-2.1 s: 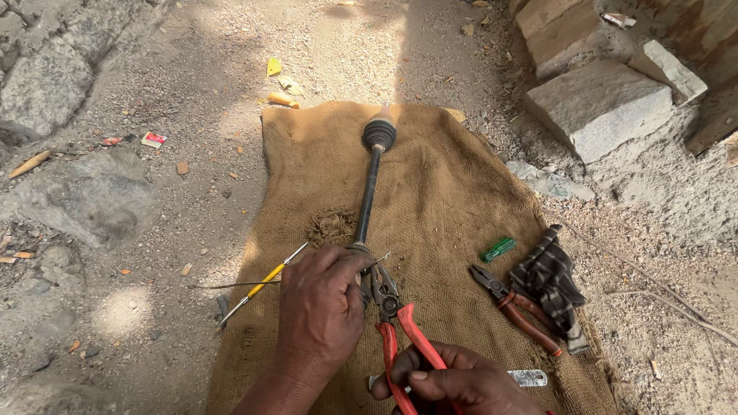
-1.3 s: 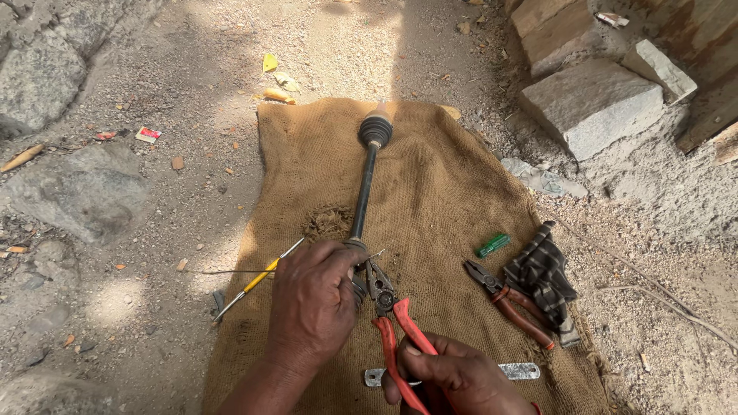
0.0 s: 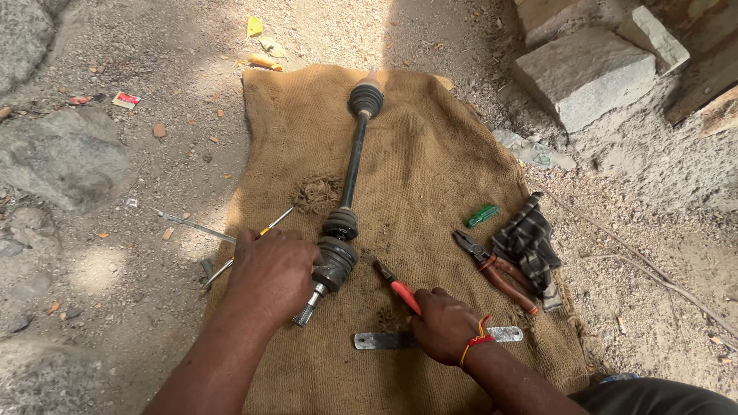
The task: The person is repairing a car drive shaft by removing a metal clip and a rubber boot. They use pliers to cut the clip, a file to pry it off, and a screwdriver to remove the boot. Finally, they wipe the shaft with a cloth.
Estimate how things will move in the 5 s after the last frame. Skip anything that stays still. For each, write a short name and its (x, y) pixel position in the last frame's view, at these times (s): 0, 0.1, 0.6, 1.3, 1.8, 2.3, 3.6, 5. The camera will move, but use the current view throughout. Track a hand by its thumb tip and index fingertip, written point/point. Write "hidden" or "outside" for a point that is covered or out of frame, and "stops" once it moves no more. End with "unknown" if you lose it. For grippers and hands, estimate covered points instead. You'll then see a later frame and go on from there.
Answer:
red-handled pliers: (401, 290) (401, 290) (401, 289) (415, 274) stops
thin metal clip band: (233, 240) (230, 245) (314, 271) (315, 271) (317, 268) (209, 311) (220, 303) (225, 307)
flat metal file: (412, 340) (412, 340) (412, 340) (412, 340) (429, 345) (387, 309) (326, 277) (393, 360)
left hand: (297, 277)/(310, 273) (295, 282)/(310, 273) (311, 277)/(307, 271) (311, 278)/(305, 276) (313, 275)/(306, 275) (314, 276)/(306, 274) stops
right hand: (415, 319)/(420, 303) (416, 320)/(421, 305) (412, 319)/(423, 308) (422, 308)/(421, 272) (397, 351)/(405, 325) (391, 308)/(396, 296) (356, 291)/(363, 279) (354, 285)/(347, 304)

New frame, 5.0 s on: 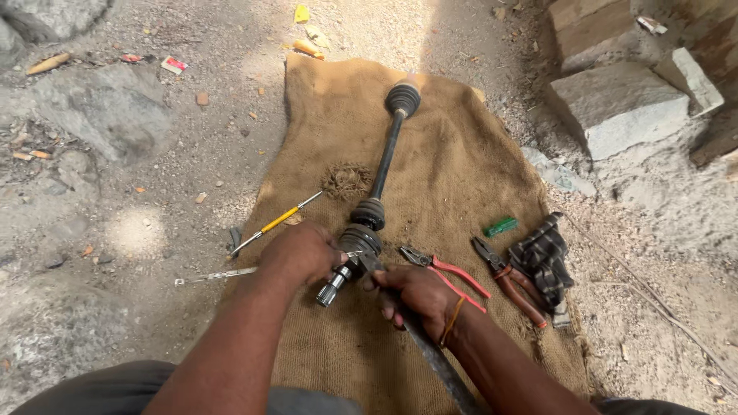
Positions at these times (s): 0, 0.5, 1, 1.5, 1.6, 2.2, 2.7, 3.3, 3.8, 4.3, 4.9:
flat metal file: (422, 339) (430, 342) (420, 339) (406, 339) (395, 343) (402, 348) (397, 337) (390, 334) (406, 355) (374, 258) (406, 345)
right hand: (380, 269)/(370, 286) (375, 265)/(373, 272) (372, 265)/(368, 281) (377, 264)/(373, 282) (369, 263)/(363, 282) (372, 263)/(366, 282) (370, 263)/(366, 283) (377, 261)/(369, 279) (374, 266)/(380, 278) (372, 263)/(382, 274) (383, 270)/(374, 286)

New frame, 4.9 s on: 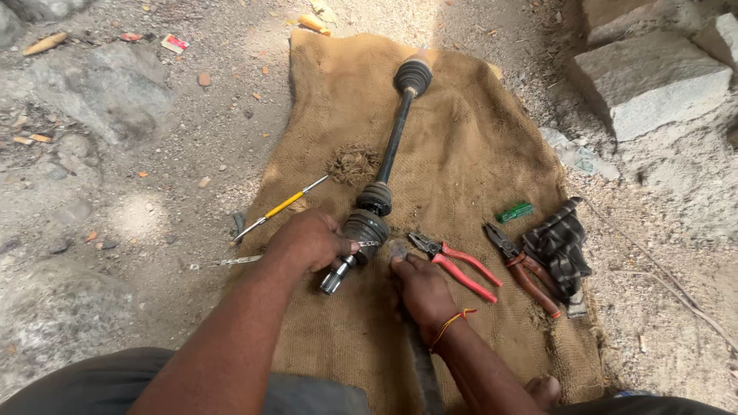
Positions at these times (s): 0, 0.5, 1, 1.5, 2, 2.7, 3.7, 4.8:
thin metal clip band: (259, 258) (255, 258) (254, 258) (364, 244) (364, 245) (272, 255) (270, 253) (413, 210)
flat metal file: (415, 337) (415, 340) (404, 339) (398, 337) (393, 336) (419, 344) (428, 330) (519, 221)
left hand: (357, 249)/(341, 252) (355, 251)/(346, 255) (355, 250)/(346, 254) (355, 249)/(347, 254) (353, 250)/(345, 253) (361, 249)/(343, 249) (364, 249)/(343, 247) (408, 219)/(406, 221)
right hand: (392, 259)/(382, 276) (386, 256)/(383, 273) (380, 262)/(375, 280) (382, 257)/(374, 272) (383, 252)/(373, 267) (385, 259)/(390, 265) (411, 253)/(403, 266) (476, 231)/(464, 219)

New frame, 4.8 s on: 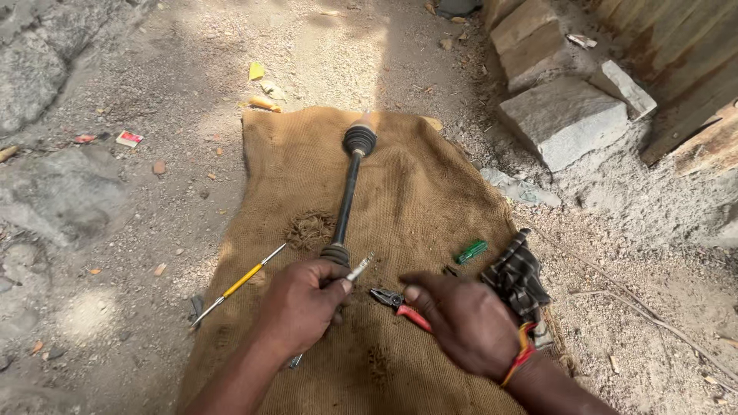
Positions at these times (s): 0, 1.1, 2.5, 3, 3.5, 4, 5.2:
thin metal clip band: (346, 280) (345, 323) (288, 282) (255, 325) stops
flat metal file: (450, 273) hidden (396, 291) (392, 313) (377, 334) (369, 318) (375, 299)
black car drive shaft: (340, 234) (340, 234) (340, 234) (338, 239) (353, 245) (347, 237) (346, 237)
left hand: (351, 284)/(351, 286) (362, 298)/(365, 298) (277, 287)/(288, 272) (328, 345)/(313, 351) (367, 348)/(353, 353) (361, 348)/(351, 350) (354, 357)/(341, 350)
right hand: (410, 290)/(403, 277) (403, 304)/(405, 306) (398, 307)/(418, 313) (394, 327)/(390, 297) (374, 339)/(366, 316) (364, 325)/(370, 305) (364, 307)/(372, 291)

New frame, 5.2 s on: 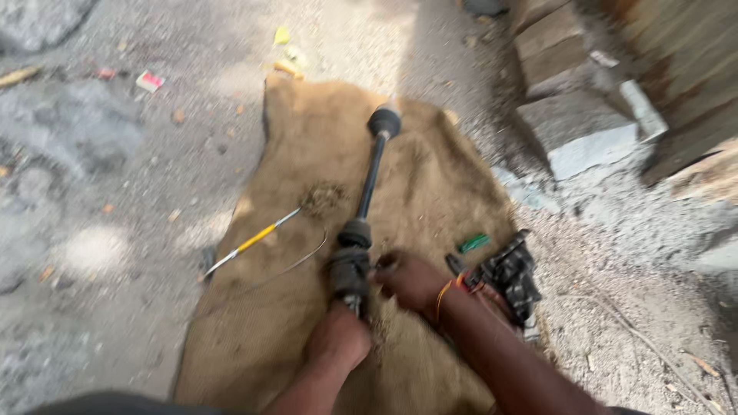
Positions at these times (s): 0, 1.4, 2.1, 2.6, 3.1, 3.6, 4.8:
flat metal file: (386, 274) (373, 257) (369, 257) (372, 260) (361, 236) (387, 284) (381, 261)
left hand: (359, 327)/(346, 319) (354, 266)/(351, 254) (356, 273)/(350, 253) (359, 269)/(356, 252) (356, 273)/(354, 251) (368, 275)/(369, 255) (365, 312)/(335, 276)
right hand: (377, 280)/(383, 268) (384, 274)/(380, 238) (373, 273)/(374, 242) (374, 277)/(378, 247) (372, 259)/(369, 227) (390, 302)/(395, 261) (388, 288)/(390, 248)

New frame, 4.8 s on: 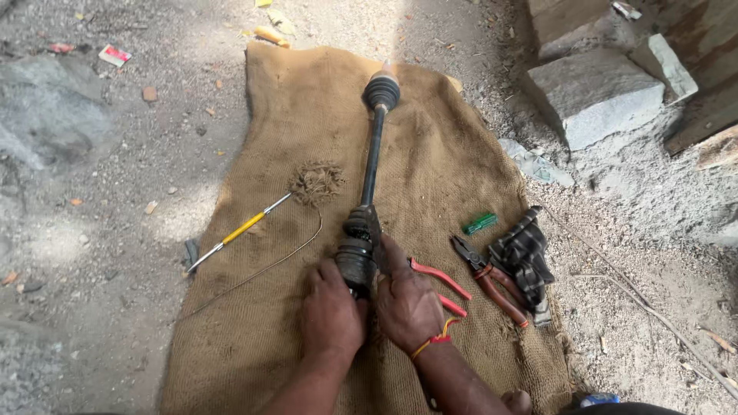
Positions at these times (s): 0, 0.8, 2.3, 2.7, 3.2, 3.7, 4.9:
flat metal file: (378, 248) (380, 266) (375, 233) (351, 223) (363, 230) (371, 233) (348, 227)
left hand: (363, 302)/(329, 265) (363, 294)/(332, 260) (362, 286)/(331, 269) (349, 284)/(325, 272) (351, 283)/(326, 266) (355, 282)/(333, 265) (349, 285)/(325, 274)
right hand: (387, 278)/(388, 234) (387, 299)/(391, 254) (373, 275)/(382, 233) (362, 259)/(362, 216) (360, 254)/(362, 211) (373, 273)/(376, 229) (360, 255)/(361, 213)

